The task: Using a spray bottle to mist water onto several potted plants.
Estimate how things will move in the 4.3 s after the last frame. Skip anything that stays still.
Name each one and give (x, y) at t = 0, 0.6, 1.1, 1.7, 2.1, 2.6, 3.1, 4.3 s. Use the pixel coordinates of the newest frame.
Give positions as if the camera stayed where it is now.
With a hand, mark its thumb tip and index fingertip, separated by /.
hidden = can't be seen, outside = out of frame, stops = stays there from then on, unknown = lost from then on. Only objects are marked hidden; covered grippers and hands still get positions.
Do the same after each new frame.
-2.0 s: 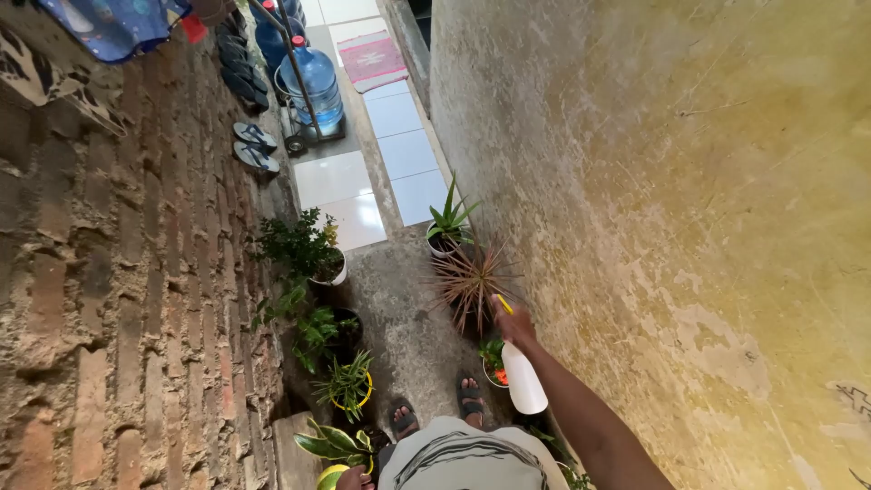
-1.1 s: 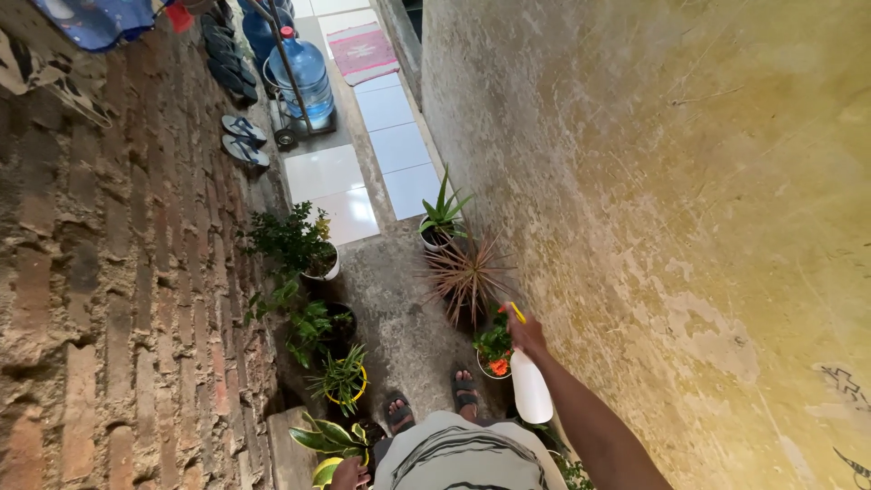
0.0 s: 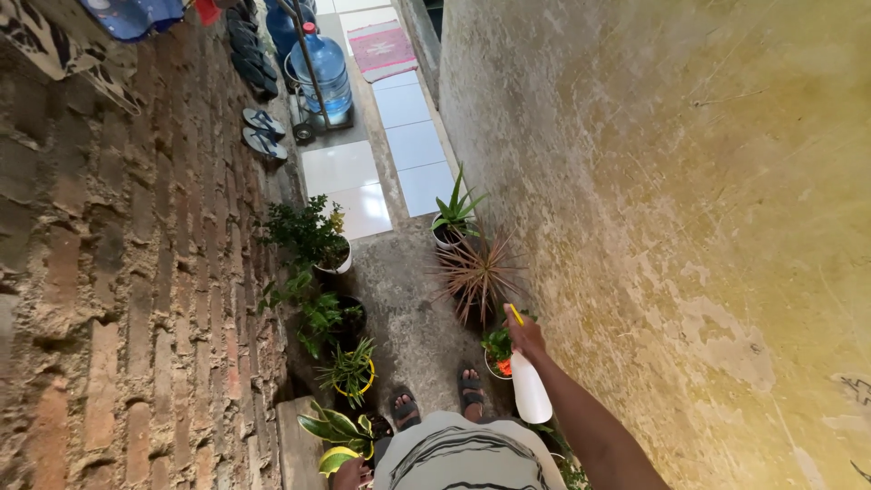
white spray bottle with yellow and red trigger: (528, 380) (522, 386) (534, 390) (536, 385) (535, 382) (549, 351) (563, 337) (545, 339)
right hand: (506, 303)/(504, 331) (495, 313)/(493, 341) (508, 313)/(513, 345) (516, 309)/(513, 337) (515, 305)/(511, 330) (532, 275)/(531, 304) (554, 260)/(546, 285) (536, 264)/(527, 288)

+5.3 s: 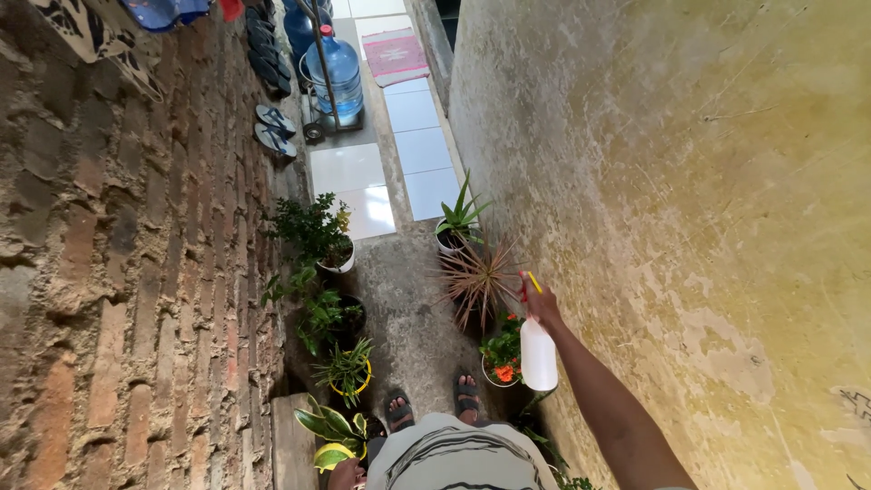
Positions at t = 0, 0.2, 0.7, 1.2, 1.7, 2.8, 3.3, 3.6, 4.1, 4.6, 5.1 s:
white spray bottle with yellow and red trigger: (538, 347) (537, 352) (534, 357) (526, 371) (514, 373) (512, 374) (517, 379) (526, 379) (539, 373) stops
right hand: (525, 271)/(517, 296) (521, 276)/(519, 303) (520, 282)/(516, 305) (506, 296)/(506, 323) (493, 299)/(494, 326) (484, 301)/(486, 330) (482, 311)/(499, 337) (499, 307)/(501, 334) (518, 300)/(516, 327) stops

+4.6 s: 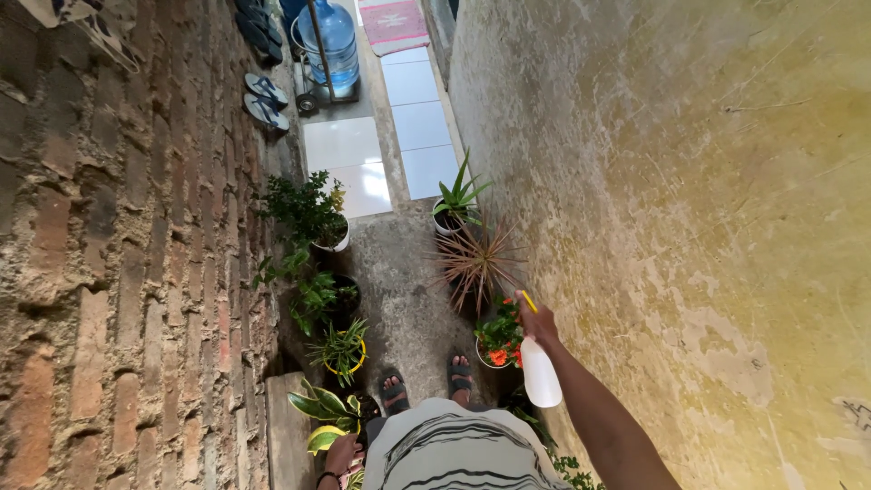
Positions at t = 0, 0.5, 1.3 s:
right hand: (517, 291)/(519, 322) (519, 290)/(515, 316) (526, 279)/(522, 304)

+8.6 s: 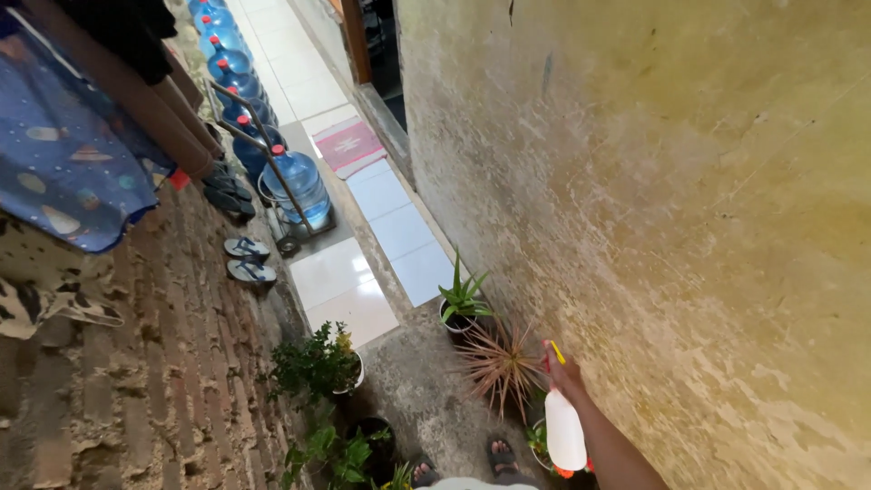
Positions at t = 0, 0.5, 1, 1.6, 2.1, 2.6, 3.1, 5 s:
white spray bottle with yellow and red trigger: (563, 423) (562, 422) (577, 417) (591, 417) (595, 416) (593, 419) (596, 420) (544, 365)
right hand: (543, 341)/(539, 365) (538, 345)/(537, 369) (555, 335)/(554, 366) (569, 337)/(564, 361) (571, 334)/(566, 362) (572, 337)/(566, 361) (570, 338)/(577, 363) (507, 295)/(513, 315)

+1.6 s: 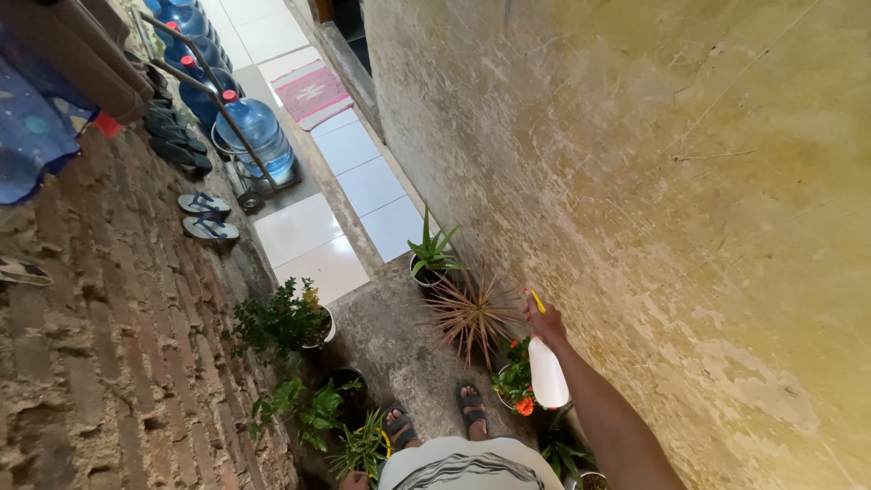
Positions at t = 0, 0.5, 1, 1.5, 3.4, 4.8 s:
white spray bottle with yellow and red trigger: (546, 366) (550, 365) (548, 367) (551, 369) (502, 319) (509, 321)
right hand: (528, 291)/(523, 315) (530, 289)/(525, 316) (532, 291)/(526, 314) (529, 292)/(536, 316) (467, 252)/(474, 271) (470, 255)/(476, 277)

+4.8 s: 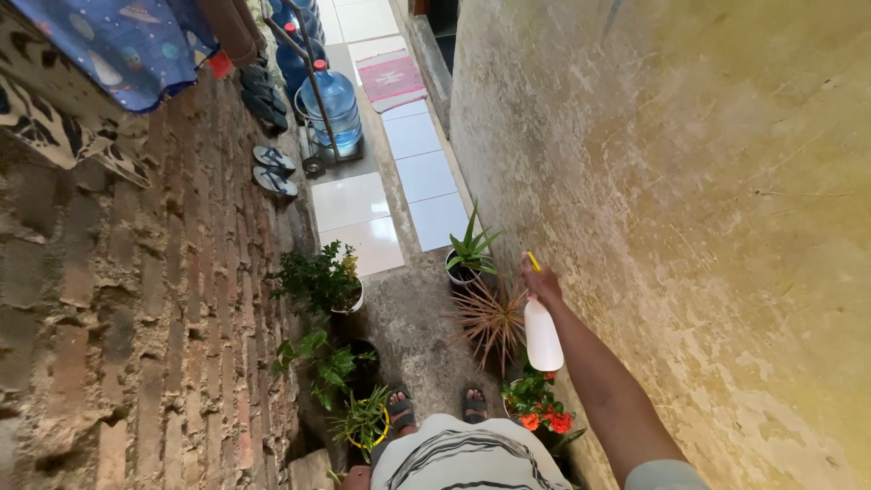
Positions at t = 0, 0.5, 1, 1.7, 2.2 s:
white spray bottle with yellow and red trigger: (542, 328) (548, 325) (547, 323) (550, 336) (547, 350)
right hand: (519, 255)/(518, 278) (527, 249)/(531, 276) (531, 248)/(528, 274) (542, 264)/(534, 286) (537, 281)/(532, 305)

